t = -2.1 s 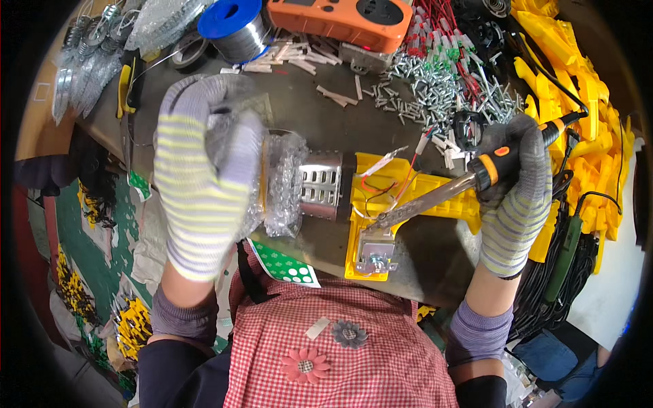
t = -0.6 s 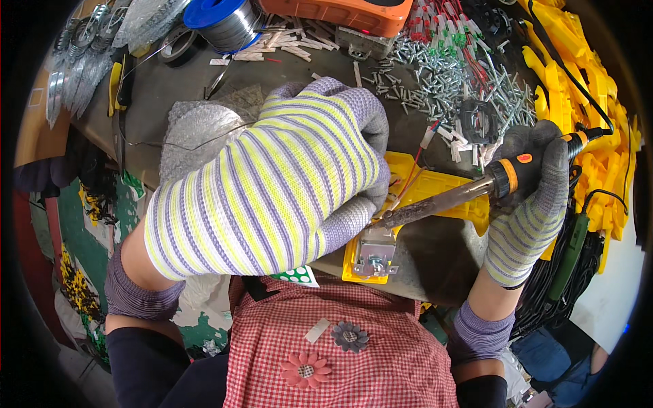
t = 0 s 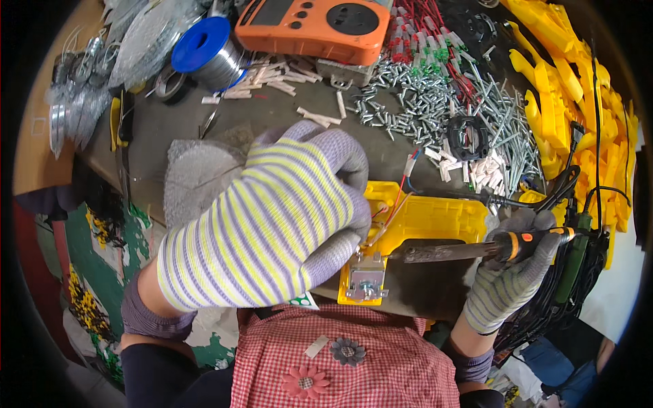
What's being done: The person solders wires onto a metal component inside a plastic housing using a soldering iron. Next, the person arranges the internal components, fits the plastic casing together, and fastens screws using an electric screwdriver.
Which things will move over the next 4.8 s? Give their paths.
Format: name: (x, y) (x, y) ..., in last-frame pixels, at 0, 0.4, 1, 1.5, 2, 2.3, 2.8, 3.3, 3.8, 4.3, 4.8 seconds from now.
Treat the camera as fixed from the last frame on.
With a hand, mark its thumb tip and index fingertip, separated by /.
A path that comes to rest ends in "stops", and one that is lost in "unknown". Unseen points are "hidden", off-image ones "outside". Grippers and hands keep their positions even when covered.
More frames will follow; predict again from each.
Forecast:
black and orange soldering iron: (502, 247) (495, 247) (494, 250) (496, 252) (493, 245) (494, 239) stops
strand of solder wire: (128, 169) (128, 169) (128, 169) (128, 169) (128, 169) (128, 169) (128, 171) (136, 177) (130, 144) (129, 172) (129, 172)
left hand: (345, 240)/(347, 228) (343, 260)/(345, 236) (346, 261)/(346, 235) (343, 249)/(349, 235) (348, 253)/(352, 234) (328, 238)/(330, 201) (289, 250)/(303, 239) (321, 264)/(345, 236) (277, 213)/(286, 196) (415, 174)/(423, 152) (362, 230)/(395, 189)
right hand: (563, 237)/(543, 218) (550, 229)/(529, 212) (548, 226)/(525, 218) (551, 230)/(529, 218) (548, 230)/(526, 212) (546, 221)/(526, 210) (549, 221)/(528, 206) (550, 224)/(527, 207) stops

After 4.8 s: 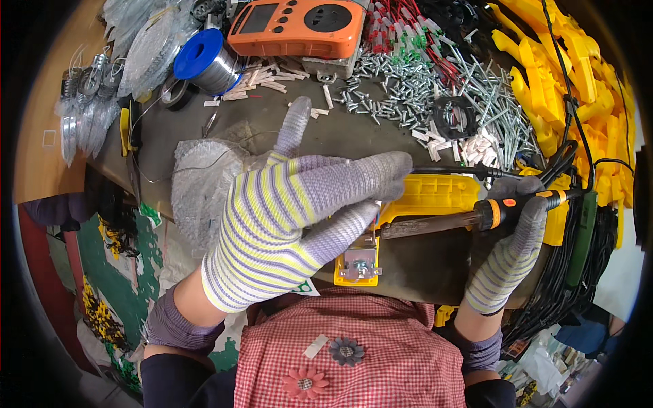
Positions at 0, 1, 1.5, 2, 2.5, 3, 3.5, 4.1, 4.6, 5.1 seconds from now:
black and orange soldering iron: (486, 214) (491, 216) (508, 227) (509, 227) (511, 228) (538, 226) (494, 20) (479, 17) stops
yellow-handled appliance with bubble-wrapped head: (408, 199) (408, 199) (408, 199) (408, 199) (408, 199) (408, 199) (408, 199) (408, 199) (338, 190) (337, 189)
black power cord with plug: (556, 165) (554, 162) (553, 165) (554, 164) (552, 165) (546, 169) (568, 155) (547, 169) (556, 160) (548, 172)
square metal switch: (359, 262) (359, 262) (359, 262) (359, 262) (359, 262) (359, 262) (359, 262) (363, 254) (365, 248) (361, 248)
left hand: (350, 209)/(378, 167) (369, 212)/(406, 164) (369, 224)/(405, 184) (370, 224)/(403, 187) (367, 222)/(401, 191) (356, 226)/(393, 185) (365, 222)/(403, 177) (353, 270)/(372, 249) (346, 286)/(383, 265) (345, 283)/(369, 265)
right hand: (546, 199)/(522, 181) (552, 200)/(528, 180) (564, 207)/(543, 194) (562, 207)/(541, 198) (563, 214)/(542, 193) (593, 227)/(573, 203) (486, 18)/outside (379, 210)/(370, 173) (367, 227)/(367, 212) (375, 230)/(380, 211)

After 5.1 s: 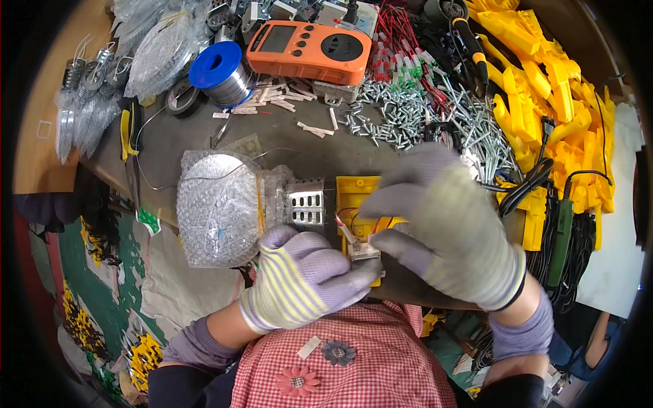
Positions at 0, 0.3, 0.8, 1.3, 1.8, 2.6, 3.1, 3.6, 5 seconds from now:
yellow-handled appliance with bubble-wrapped head: (342, 202) (346, 195) (356, 199) (345, 200) (343, 207) (348, 195) (346, 195) (351, 197) (350, 200)
square metal switch: (364, 255) (361, 253) (356, 257) (351, 259) (352, 261) (352, 259) (352, 258) (354, 257) (371, 254)
left hand: (348, 288)/(371, 270) (330, 227)/(339, 209) (340, 249)/(345, 236) (331, 234)/(333, 220) (331, 245)/(336, 234) (328, 233)/(336, 215) (334, 234)/(344, 214) (337, 234)/(342, 219) (359, 270)/(370, 266)
right hand: (380, 237)/(385, 221) (364, 284)/(361, 270) (359, 288)/(351, 271) (358, 293)/(350, 278) (356, 294)/(345, 278) (356, 292)/(347, 278) (358, 288)/(347, 274) (360, 282)/(347, 267) (554, 148)/(569, 138)

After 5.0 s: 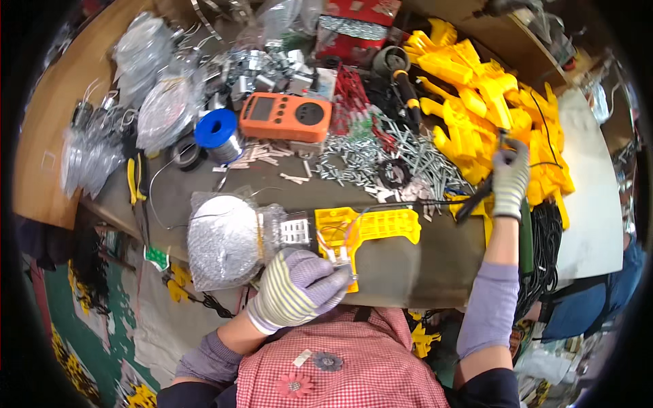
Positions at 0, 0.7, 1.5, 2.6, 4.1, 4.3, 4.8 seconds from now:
black power cord with plug: (480, 194) (414, 136) (396, 182) (366, 83) (382, 101) stops
left hand: (337, 285)/(345, 277) (343, 295)/(349, 275) (339, 296)/(345, 278) (320, 286)/(322, 269) (324, 282)/(324, 267) (332, 284)/(329, 267) (268, 313)/(263, 307)
right hand: (496, 153)/(509, 140) (339, 96)/(311, 83) (307, 99)/(302, 89) (287, 102)/(282, 90) (319, 206)/(323, 196) (353, 285)/(362, 275) (355, 275)/(356, 265)

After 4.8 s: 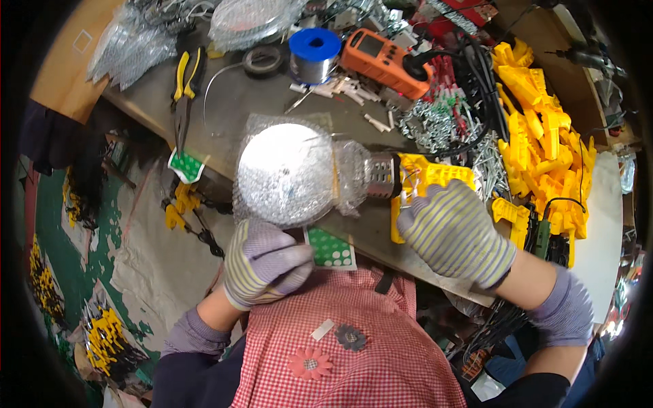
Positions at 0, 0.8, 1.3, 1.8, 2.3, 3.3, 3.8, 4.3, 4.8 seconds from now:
yellow-handled appliance with bubble-wrapped head: (403, 177) (403, 175) (403, 175) (403, 175) (403, 175) (407, 182) (401, 237) (446, 260) (393, 196)
black power cord with plug: (482, 87) (482, 87) (482, 87) (482, 87) (482, 87) (577, 114) (504, 232) (514, 258) (485, 252)
square metal switch: (410, 217) (417, 216) (417, 216) (417, 216) (417, 216) (409, 228) (426, 232) (456, 238) (389, 244)
green sticker sheet: (330, 249) (328, 244) (327, 245) (321, 245) (342, 254) stops
left hand: (308, 259)/(310, 250) (326, 276)/(328, 257) (321, 276)/(328, 257) (311, 275)/(313, 257) (314, 281)/(325, 251) (391, 233)/(400, 165) (360, 255)/(374, 193) (377, 261)/(447, 223) (354, 233)/(385, 187)
right hand: (412, 240)/(417, 230) (339, 270)/(344, 258) (347, 263)/(352, 253) (336, 269)/(342, 263) (430, 245)/(438, 239) (517, 70)/(550, 46) (596, 186)/(594, 145) (571, 216)/(580, 187) (520, 213)/(521, 189)

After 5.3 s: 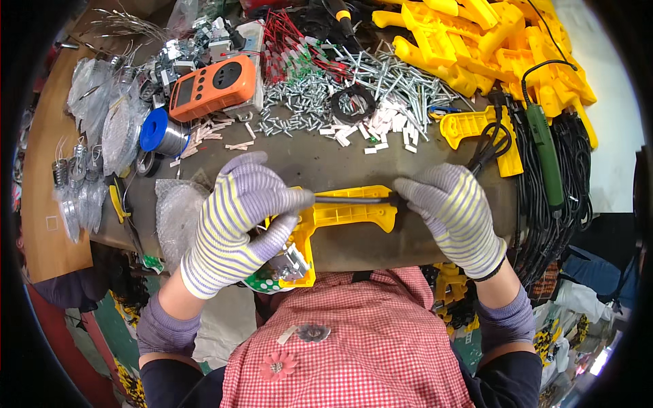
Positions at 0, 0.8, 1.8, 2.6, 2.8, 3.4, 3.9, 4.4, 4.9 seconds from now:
yellow-handled appliance with bubble-wrapped head: (296, 214) (302, 212) (281, 207) (265, 212) (268, 212) (268, 211) (259, 207) stops
black power cord with plug: (490, 148) (479, 144) (479, 147) (440, 159) stops
square metal switch: (292, 263) (292, 263) (292, 263) (305, 265) (312, 264) (308, 258) (304, 255) (300, 248) (304, 245)
left hand: (288, 224)/(303, 200) (293, 230)/(311, 213) (273, 236)/(261, 218) (306, 282)/(299, 249) (308, 285)/(306, 253) (315, 288)/(299, 258) (308, 280)/(297, 257) (310, 273)/(292, 244) (312, 270)/(289, 239)
right hand: (414, 204)/(403, 181) (382, 209)/(386, 182) (325, 203)/(331, 175) (325, 242)/(317, 222) (337, 250)/(319, 225) (313, 232)/(298, 205) (315, 262)/(296, 243) (318, 247)/(289, 232) (324, 247)/(288, 227)

